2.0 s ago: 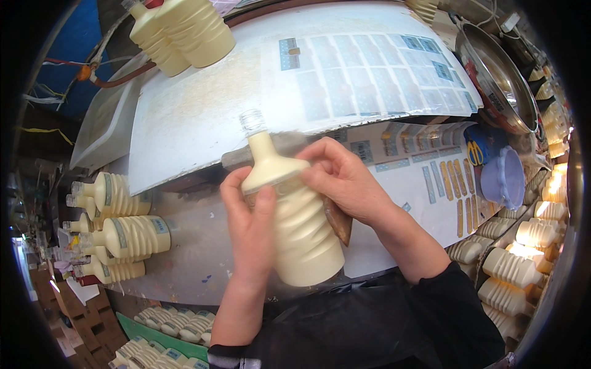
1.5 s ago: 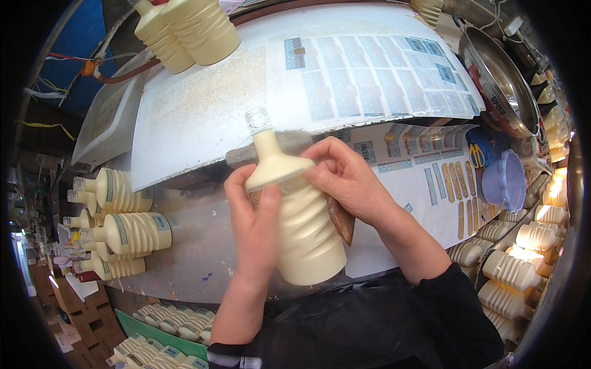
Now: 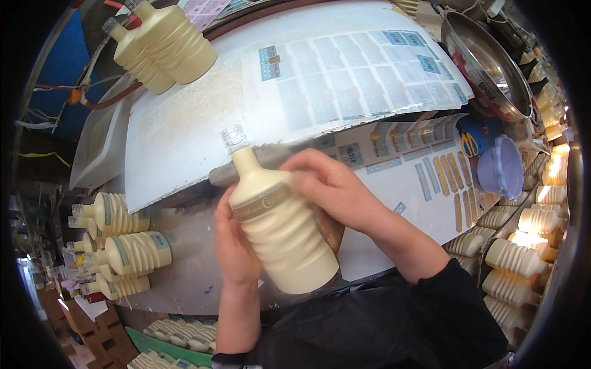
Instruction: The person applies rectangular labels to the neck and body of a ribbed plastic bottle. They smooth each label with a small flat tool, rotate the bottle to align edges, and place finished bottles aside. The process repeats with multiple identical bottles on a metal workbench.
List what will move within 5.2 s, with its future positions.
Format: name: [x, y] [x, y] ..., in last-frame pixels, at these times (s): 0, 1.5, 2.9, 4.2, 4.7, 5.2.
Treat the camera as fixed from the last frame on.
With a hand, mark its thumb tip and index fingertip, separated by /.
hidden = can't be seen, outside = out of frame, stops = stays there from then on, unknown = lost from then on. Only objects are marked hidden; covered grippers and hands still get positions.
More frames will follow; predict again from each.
flat brown scraper: [331, 229] [342, 224] [330, 221] [329, 227] [304, 151] [290, 153]
left hand: [218, 206]/[239, 183] [291, 231]/[263, 197] [236, 201]/[237, 189] [233, 199]/[242, 187] [218, 209]/[232, 187] [247, 202]/[241, 186]
right hand: [290, 179]/[282, 172] [311, 180]/[299, 179] [292, 178]/[291, 171] [290, 180]/[288, 175] [305, 144]/[297, 118] [297, 147]/[293, 119]

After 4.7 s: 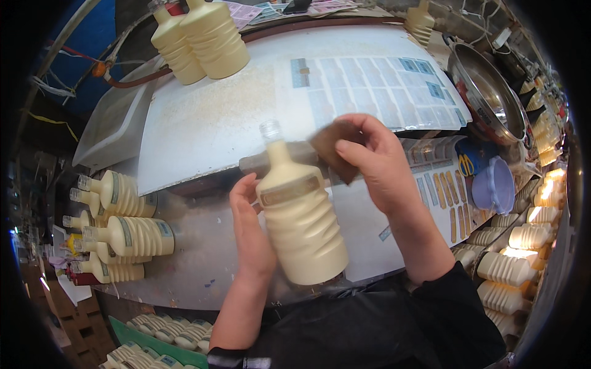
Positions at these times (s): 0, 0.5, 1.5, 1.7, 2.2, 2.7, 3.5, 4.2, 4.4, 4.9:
cream ribbed bottle: [298, 216] [302, 215] [301, 218] [307, 215] [305, 216] [303, 217] [305, 215] [307, 202] [309, 215] [307, 199]
flat brown scraper: [334, 149] [319, 151] [284, 158] [331, 151] [343, 223] [346, 222] [318, 174] [291, 176] [280, 177] [280, 231]
left hand: [244, 194]/[256, 178] [271, 192]/[265, 178] [311, 219]/[268, 188] [294, 196]/[270, 176] [269, 187]/[266, 175] [271, 187]/[270, 177] [307, 229]/[277, 185] [319, 222]/[269, 184] [324, 224]/[273, 185] [325, 221]/[275, 181]
right hand: [337, 142]/[330, 121] [326, 146]/[325, 121] [301, 159]/[291, 129] [342, 147]/[340, 115] [314, 176]/[327, 169] [314, 176]/[324, 170] [330, 184]/[325, 165] [302, 242]/[279, 227] [305, 184]/[288, 168] [298, 220]/[278, 210]

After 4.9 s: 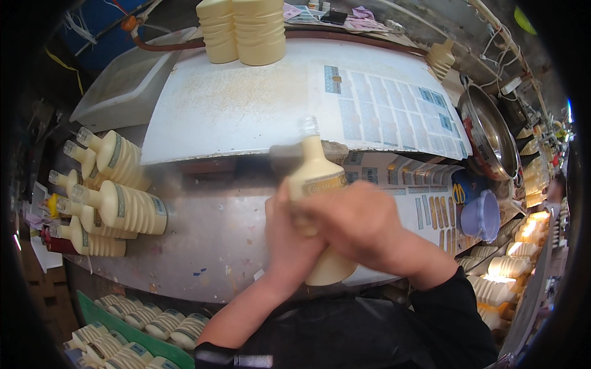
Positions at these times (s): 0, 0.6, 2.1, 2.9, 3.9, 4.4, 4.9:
cream ribbed bottle: [320, 198] [322, 214] [314, 215] [311, 213] [310, 215] [307, 218] [314, 215]
flat brown scraper: [305, 221] [339, 147] [321, 149] [334, 150] [295, 144] [302, 149] [343, 157]
left hand: [335, 221]/[290, 176] [335, 222]/[287, 182] [296, 195]/[275, 169] [317, 233]/[268, 184] [318, 223]/[281, 190] [281, 178]/[285, 177] [292, 179]/[297, 177]
right hand: [321, 214]/[308, 200] [347, 145]/[345, 120] [330, 156]/[329, 129] [343, 154]/[344, 131] [309, 145]/[311, 122] [313, 157]/[318, 134] [350, 152]/[358, 138]

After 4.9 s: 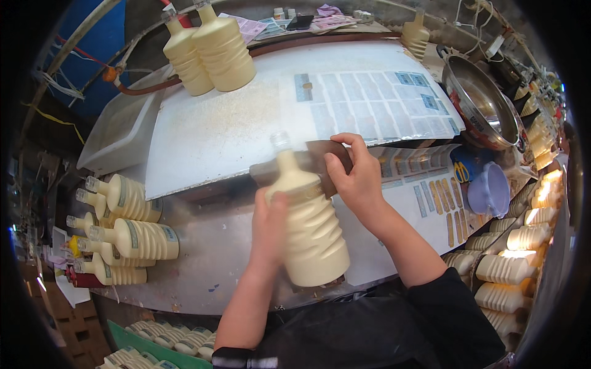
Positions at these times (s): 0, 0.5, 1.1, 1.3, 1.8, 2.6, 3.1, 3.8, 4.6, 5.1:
flat brown scraper: [324, 161] [277, 159] [322, 158] [321, 149] [332, 135] [348, 176] [358, 221] [367, 285] [354, 286] [354, 286]
blue rectangular label with gold emblem: [304, 88] [304, 88] [304, 88] [304, 88] [304, 88] [335, 123] [307, 278] [318, 268] stops
left hand: [278, 192]/[286, 189] [258, 194]/[280, 183] [266, 192]/[282, 185] [259, 194]/[284, 187] [256, 202]/[276, 194] [309, 247]/[267, 218] [323, 278]/[270, 240] [288, 264]/[273, 233] unknown
right hand: [330, 156]/[336, 140] [284, 166]/[286, 147] [326, 160]/[334, 141] [327, 149]/[331, 131] [339, 127]/[332, 117] [346, 160]/[341, 141] [340, 279]/[336, 278] [345, 246]/[339, 229] [328, 255]/[328, 228] [328, 256]/[329, 230]

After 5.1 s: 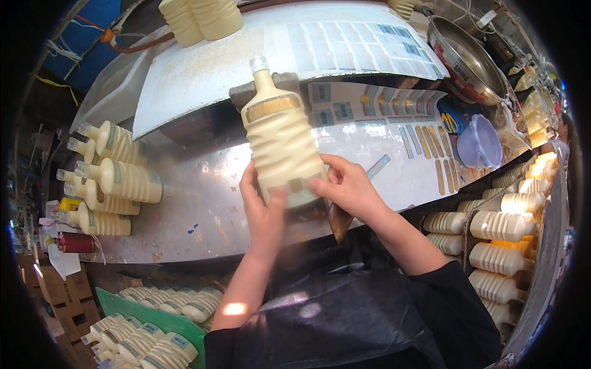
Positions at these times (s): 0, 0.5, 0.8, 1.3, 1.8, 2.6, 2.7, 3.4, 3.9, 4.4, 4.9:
flat brown scraper: [339, 221] [340, 224] [339, 224] [344, 226] [341, 232] [340, 224] [338, 223] [336, 225] [334, 223] [316, 182] [319, 196]
left hand: [279, 185]/[255, 162] [275, 189]/[250, 163] [273, 187]/[250, 162] [284, 205]/[255, 174] [284, 201]/[256, 174] [272, 187]/[257, 171] [273, 186]/[258, 171] [273, 187]/[257, 171] [287, 190]/[257, 172] [276, 187]/[257, 170] [243, 185]/[253, 166]
right hand: [310, 183]/[312, 162] [312, 183]/[310, 165] [313, 182]/[311, 163] [325, 179]/[310, 163] [325, 182]/[310, 162] [315, 180]/[311, 158] [314, 182]/[311, 159] [312, 182]/[313, 158] [306, 188]/[313, 161] [318, 185]/[313, 168] [318, 204]/[319, 191]

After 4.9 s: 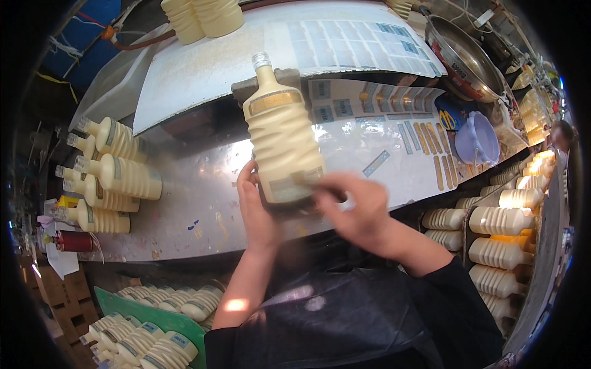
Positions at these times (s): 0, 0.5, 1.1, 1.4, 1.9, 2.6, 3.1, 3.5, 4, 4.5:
flat brown scraper: [321, 189] [338, 186] [339, 176] [321, 191] [323, 194] [325, 188] [312, 162] [324, 161] [327, 156] [333, 153]
blue rectangular label with gold emblem: [292, 186] [298, 187] [295, 185] [302, 186] [303, 184] [305, 185] [295, 188] [297, 189] [289, 189] [295, 184]
left hand: [245, 180]/[254, 161] [265, 179]/[255, 163] [296, 195]/[257, 162] [298, 194]/[268, 161] [300, 196]/[271, 161] [307, 194]/[273, 162] [302, 198]/[264, 163] [276, 183]/[257, 160] [297, 202]/[256, 166] [297, 200]/[259, 165]
right hand: [321, 197]/[321, 184] [344, 179]/[350, 165] [349, 167]/[350, 152] [319, 193]/[319, 175] [330, 185]/[329, 169] [333, 178]/[335, 162] [315, 156]/[316, 136] [327, 156]/[331, 136] [339, 147]/[341, 130] [340, 147]/[343, 131]

